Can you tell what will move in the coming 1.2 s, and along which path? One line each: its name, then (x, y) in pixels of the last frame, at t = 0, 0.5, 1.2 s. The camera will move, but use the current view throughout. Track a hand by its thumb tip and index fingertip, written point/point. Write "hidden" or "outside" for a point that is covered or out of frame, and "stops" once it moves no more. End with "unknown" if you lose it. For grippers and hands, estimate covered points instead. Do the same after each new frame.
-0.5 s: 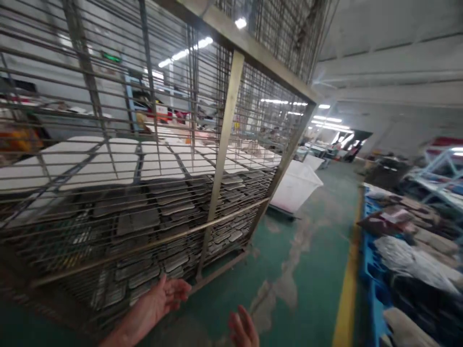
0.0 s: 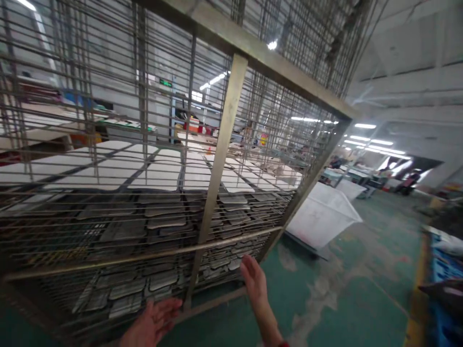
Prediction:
left hand: (153, 298)/(173, 300) (201, 252)/(213, 256) (213, 262)/(227, 258)
right hand: (242, 264)/(243, 256) (244, 207)/(239, 203) (249, 227)/(245, 220)

